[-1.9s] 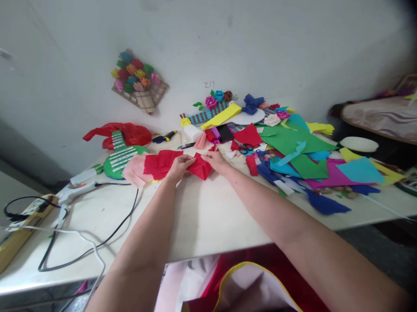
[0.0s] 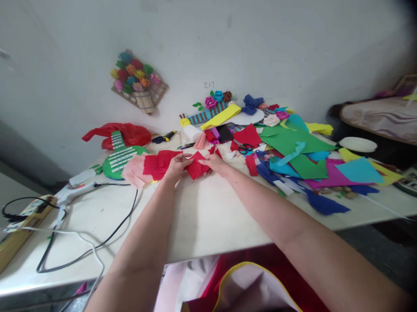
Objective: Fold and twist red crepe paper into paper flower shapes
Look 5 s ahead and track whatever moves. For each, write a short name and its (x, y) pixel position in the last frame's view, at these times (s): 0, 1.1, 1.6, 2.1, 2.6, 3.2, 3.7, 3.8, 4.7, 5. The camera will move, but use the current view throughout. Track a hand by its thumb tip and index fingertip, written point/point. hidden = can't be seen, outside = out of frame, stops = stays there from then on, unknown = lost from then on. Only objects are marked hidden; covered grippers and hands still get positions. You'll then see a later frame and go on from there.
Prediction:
left hand: (195, 160)/(192, 156) (196, 159)/(192, 161) (197, 160)/(193, 161) (195, 164)/(192, 163) (200, 165)/(193, 161) (195, 162)/(193, 153) (193, 168)/(196, 170) (193, 169)/(196, 170) (200, 172)/(198, 169) (200, 172)/(198, 169)
right hand: (197, 161)/(200, 165) (201, 155)/(205, 160) (201, 161)/(206, 164) (202, 165)/(203, 166) stops

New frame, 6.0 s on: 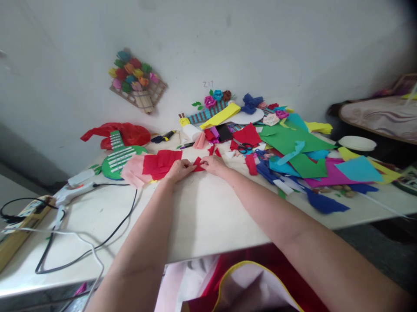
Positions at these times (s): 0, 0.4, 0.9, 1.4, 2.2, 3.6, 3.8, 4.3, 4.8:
red crepe paper piece: (198, 165) (198, 164) (198, 164) (199, 165) (197, 160) (201, 157) stops
left hand: (197, 166)/(191, 170) (197, 167)/(191, 169) (197, 168)/(193, 164) (196, 168)/(190, 165) (197, 163)/(192, 153) (193, 156)/(196, 159) (199, 161)/(199, 161) (187, 148)/(196, 159) (198, 161)/(197, 161)
right hand: (201, 165)/(200, 163) (201, 166)/(200, 164) (201, 166)/(202, 160) (200, 166)/(204, 161) (199, 162)/(200, 154) (199, 159)/(202, 159) stops

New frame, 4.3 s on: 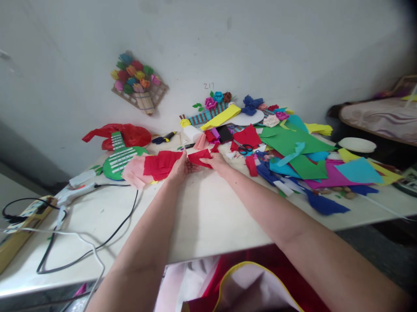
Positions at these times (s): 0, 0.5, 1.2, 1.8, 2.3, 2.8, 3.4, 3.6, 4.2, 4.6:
left hand: (188, 149)/(197, 160) (199, 162)/(198, 162) (196, 159)/(195, 160) (195, 156)/(194, 159) (195, 156)/(195, 157) (199, 160)/(195, 161) (199, 163)/(195, 160) (199, 164)/(195, 162) (197, 160)/(195, 158) (195, 160)/(195, 158)

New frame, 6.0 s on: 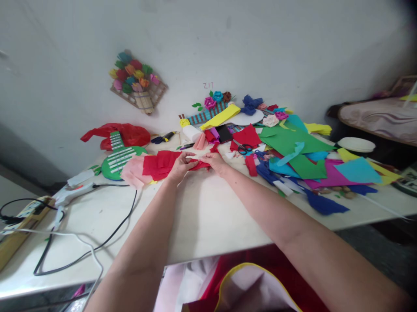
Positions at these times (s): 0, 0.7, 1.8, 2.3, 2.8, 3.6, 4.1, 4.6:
left hand: (199, 163)/(194, 156) (194, 157)/(198, 164) (191, 162)/(197, 165) (195, 163)/(196, 165) (196, 163)/(194, 164) (198, 162)/(195, 162) (197, 162)/(194, 163) (196, 161)/(193, 167)

